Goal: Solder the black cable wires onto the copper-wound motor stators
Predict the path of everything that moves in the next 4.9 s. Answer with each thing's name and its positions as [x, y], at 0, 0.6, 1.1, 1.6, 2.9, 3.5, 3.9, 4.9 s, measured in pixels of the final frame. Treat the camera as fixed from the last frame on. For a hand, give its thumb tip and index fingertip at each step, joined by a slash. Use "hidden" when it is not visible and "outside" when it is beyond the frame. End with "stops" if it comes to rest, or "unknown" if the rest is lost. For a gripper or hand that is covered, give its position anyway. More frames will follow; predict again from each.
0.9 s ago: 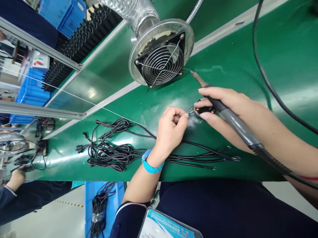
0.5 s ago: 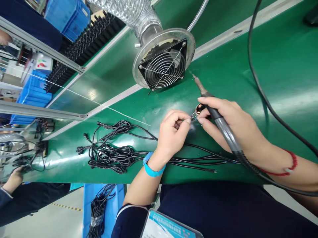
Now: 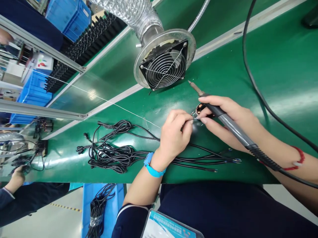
soldering iron: [225, 119] [244, 118] [265, 144] [261, 146] [226, 113] [225, 119] [224, 122] [239, 111]
copper-wound motor stator: [205, 110] [207, 111] [208, 111] [208, 111] [207, 111] [208, 116] [208, 117] [167, 104]
thin silver solder wire: [104, 100] [103, 107] [113, 109] [117, 111] [107, 106] [110, 107] [108, 108] [74, 91]
left hand: [190, 119]/[194, 123] [187, 120]/[190, 123] [189, 123]/[192, 128] [189, 122]/[192, 127] [192, 123]/[189, 119] [206, 117]/[194, 121] [197, 118]/[191, 123] [141, 94]/[148, 95]
right hand: [204, 118]/[196, 100] [216, 115]/[213, 95] [240, 143]/[235, 136] [236, 144]/[230, 138] [206, 116]/[195, 97] [205, 119]/[195, 103] [203, 119]/[193, 106] [215, 107]/[209, 96]

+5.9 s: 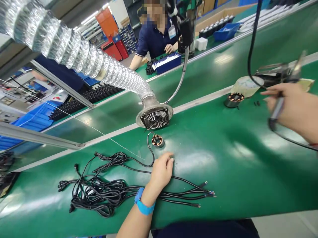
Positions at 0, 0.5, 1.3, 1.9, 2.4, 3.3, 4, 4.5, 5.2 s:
soldering iron: [281, 102] [214, 132] [193, 164] [193, 164] [196, 163] [215, 156] [210, 160] [207, 160] [215, 168]
copper-wound motor stator: [234, 100] [199, 129] [181, 161] [183, 160] [184, 159] [189, 152] stops
black power cable: [141, 171] [141, 171] [141, 171] [141, 171] [139, 170] [138, 172] [139, 172] [139, 173] [135, 175]
thin silver solder wire: [104, 135] [109, 139] [109, 139] [109, 139] [109, 139] [109, 139] [109, 139] [109, 139] [112, 150]
left hand: [171, 160]/[174, 160] [170, 160]/[168, 161] [176, 151]/[175, 156] [176, 153]/[175, 163] [181, 167]/[183, 175] [183, 171]/[180, 173] [187, 166]/[190, 182] [195, 164]/[186, 168] [175, 150]/[176, 153]
right hand: [262, 98]/[259, 94] [203, 132]/[198, 129] [182, 165]/[179, 154] [182, 165]/[178, 153] [185, 163]/[179, 152] [196, 156]/[196, 144] [191, 161]/[191, 145] [188, 160]/[189, 147] [201, 166]/[201, 162]

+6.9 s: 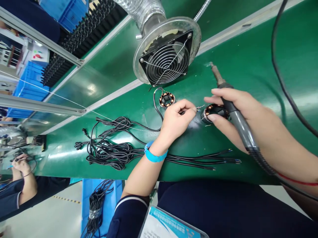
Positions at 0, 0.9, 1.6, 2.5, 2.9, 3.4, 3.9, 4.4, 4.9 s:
soldering iron: [237, 118] [231, 112] [230, 117] [272, 138] [270, 146] [267, 146] [269, 140] [237, 124] [234, 123]
thin silver solder wire: [99, 114] [94, 100] [97, 99] [105, 109] [111, 110] [111, 111] [110, 111] [103, 108] [101, 100]
left hand: [195, 109]/[195, 113] [196, 112]/[195, 118] [194, 118]/[194, 122] [195, 117]/[194, 120] [195, 119]/[194, 122] [195, 119]/[194, 121] [194, 118]/[194, 120] [194, 117]/[194, 120] [197, 116]/[199, 119]
right hand: [208, 115]/[206, 92] [205, 114]/[210, 90] [207, 116]/[205, 95] [244, 134]/[244, 125] [240, 148]/[238, 134] [241, 139]/[237, 136] [234, 138]/[229, 125] [213, 118]/[206, 97] [210, 120]/[205, 100]

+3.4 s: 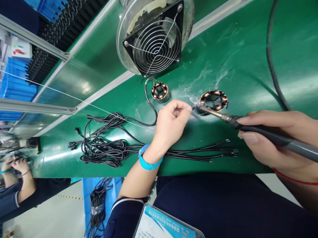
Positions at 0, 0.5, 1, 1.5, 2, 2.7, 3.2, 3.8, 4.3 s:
soldering iron: [268, 134] [272, 127] [235, 111] [232, 110] [234, 110] [269, 117] [273, 150] [272, 149] [271, 117]
thin silver solder wire: [94, 106] [93, 105] [86, 102] [83, 93] [85, 90] [92, 100] [101, 99] [101, 98] [98, 97]
left hand: [189, 110]/[189, 111] [189, 108]/[189, 110] [189, 107]/[188, 110] [191, 107]/[194, 109] [189, 109]/[196, 114] [188, 113]/[192, 117] [188, 112]/[194, 117] stops
right hand: [239, 128]/[235, 125] [232, 127]/[227, 113] [208, 107]/[200, 84] [205, 109]/[199, 86] [205, 106]/[202, 85] [234, 109]/[239, 82] [242, 147]/[235, 137] [239, 139]/[239, 136] [229, 108]/[223, 85]

